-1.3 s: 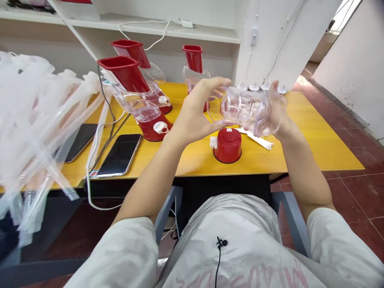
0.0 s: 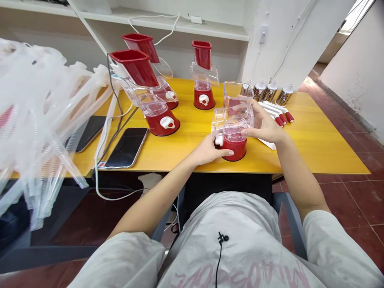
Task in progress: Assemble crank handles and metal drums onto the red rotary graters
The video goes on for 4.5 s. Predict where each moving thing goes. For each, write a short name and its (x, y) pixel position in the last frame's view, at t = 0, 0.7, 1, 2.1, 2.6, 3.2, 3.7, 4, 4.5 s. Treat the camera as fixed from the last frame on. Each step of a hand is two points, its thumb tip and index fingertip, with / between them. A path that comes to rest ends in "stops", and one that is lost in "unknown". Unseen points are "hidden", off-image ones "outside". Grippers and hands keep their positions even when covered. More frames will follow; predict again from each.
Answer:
clear plastic grater housing: (234, 114) (237, 114) (239, 114) (248, 115) (249, 119) (247, 123) stops
left hand: (237, 153)/(233, 130) (244, 150)/(227, 106) (239, 150)/(230, 108) (244, 143)/(237, 124) (239, 143)/(237, 123) (228, 151)/(226, 141) (238, 145)/(239, 128) (241, 152)/(238, 132) (242, 151)/(238, 132)
right hand: (240, 137)/(235, 100) (249, 123)/(250, 100) (252, 123)/(244, 82) (242, 133)/(256, 60) (254, 127)/(233, 97) (243, 130)/(235, 103) (241, 130)/(234, 99) (243, 130)/(235, 99) (242, 130)/(237, 101)

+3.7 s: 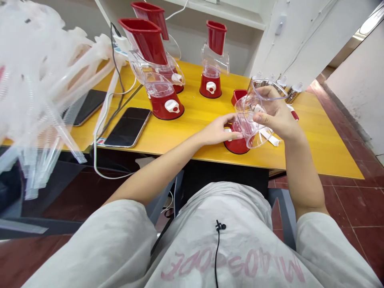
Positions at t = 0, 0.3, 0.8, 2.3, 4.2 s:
clear plastic grater housing: (255, 114) (257, 115) (256, 116) (257, 114) (240, 116)
red food pusher: (238, 97) (238, 97) (238, 97) (238, 97) (259, 64)
left hand: (244, 137)/(246, 121) (245, 145)/(243, 125) (247, 144)/(243, 124) (245, 145)/(238, 120) (242, 116)/(231, 95)
right hand: (253, 120)/(246, 89) (255, 120)/(247, 90) (254, 121)/(249, 91) (246, 124)/(251, 89) (239, 46)/(245, 64)

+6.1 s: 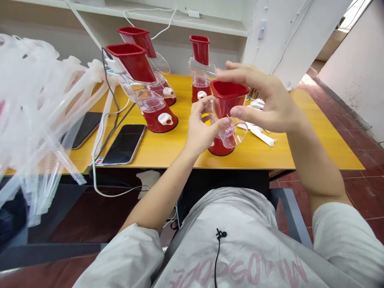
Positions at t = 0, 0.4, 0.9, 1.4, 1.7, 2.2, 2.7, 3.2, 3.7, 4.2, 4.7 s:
clear plastic grater housing: hidden (225, 120) (229, 113) (229, 112) (229, 112) (226, 111) (224, 110) (224, 116) (224, 116) (216, 99) (222, 83)
red grater base with white knob: (221, 144) (220, 145) (224, 140) (224, 139) (224, 138) (223, 137) (223, 137) (222, 143) (220, 142) (216, 127) (220, 108)
red food pusher: (229, 97) (226, 96) (234, 92) (234, 91) (233, 91) (230, 87) (229, 88) (230, 94) (229, 94) (219, 78) (225, 62)
right hand: (220, 108)/(215, 52) (228, 137)/(239, 93) (243, 125)/(240, 100) (240, 129)/(242, 100) (234, 132)/(243, 97) (235, 120)/(239, 99) (286, 110)/(286, 107) (246, 91)/(255, 72) (241, 90)/(247, 74) (270, 108)/(269, 105) (262, 114)/(261, 110)

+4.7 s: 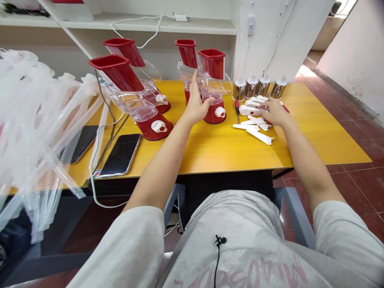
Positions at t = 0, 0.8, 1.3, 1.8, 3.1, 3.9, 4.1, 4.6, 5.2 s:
white crank handle with red grip: (255, 111) (246, 99) (216, 136) (218, 142) (221, 148) (215, 146) (215, 147) (216, 148) (218, 148)
white handle cover strip: (259, 135) (259, 135) (259, 135) (255, 136) (228, 138) (216, 143) (216, 144) (218, 145) (221, 147)
left hand: (217, 99)/(203, 74) (225, 125)/(213, 104) (220, 133)/(219, 124) (223, 139)/(221, 125) (229, 144)/(230, 137) (231, 151)/(226, 142) (232, 152)/(226, 143) (233, 153)/(227, 144) (223, 140)/(222, 136)
right hand: (258, 112)/(257, 108) (254, 108)/(254, 103) (266, 127)/(267, 123) (264, 138)/(262, 135) (227, 142)/(229, 129) (232, 148)/(224, 143) (231, 148)/(223, 144) (231, 150)/(224, 146) (234, 152)/(227, 149)

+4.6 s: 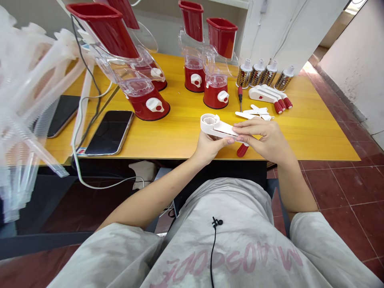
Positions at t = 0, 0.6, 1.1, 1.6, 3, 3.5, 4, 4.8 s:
white crank handle with red grip: (226, 131) (228, 132) (229, 134) (229, 135) (231, 136) (230, 135) (229, 134) (225, 139)
white handle cover strip: (227, 129) (231, 131) (231, 132) (232, 133) (234, 134) (233, 133) (231, 132) hidden
left hand: (237, 141)/(229, 131) (229, 125)/(225, 122) (236, 130)/(229, 127) (242, 140)/(228, 129) (239, 138)/(232, 131) (237, 138)/(230, 130) (235, 129)/(235, 132) (250, 143)/(233, 132)
right hand: (235, 138)/(228, 132) (238, 140)/(230, 136) (239, 141)/(235, 136) (239, 145)/(235, 136) (240, 145)/(235, 137) (240, 144)/(234, 135) (240, 141)/(229, 135) (232, 139)/(231, 138)

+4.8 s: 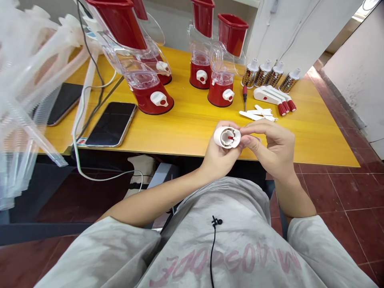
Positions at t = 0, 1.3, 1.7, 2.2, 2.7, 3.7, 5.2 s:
white crank handle with red grip: (231, 138) (227, 128) (225, 126) (223, 125) (224, 127) (238, 126) (232, 127)
left hand: (256, 143)/(238, 131) (238, 127)/(235, 116) (237, 127)/(235, 116) (238, 135)/(233, 120) (243, 136)/(234, 124) (240, 135)/(233, 120) (235, 130)/(232, 124)
right hand: (239, 138)/(237, 137) (238, 141)/(234, 130) (239, 139)/(233, 130) (237, 136)/(233, 126) (236, 134)/(236, 133) (244, 131)/(245, 127) (243, 132)/(242, 124)

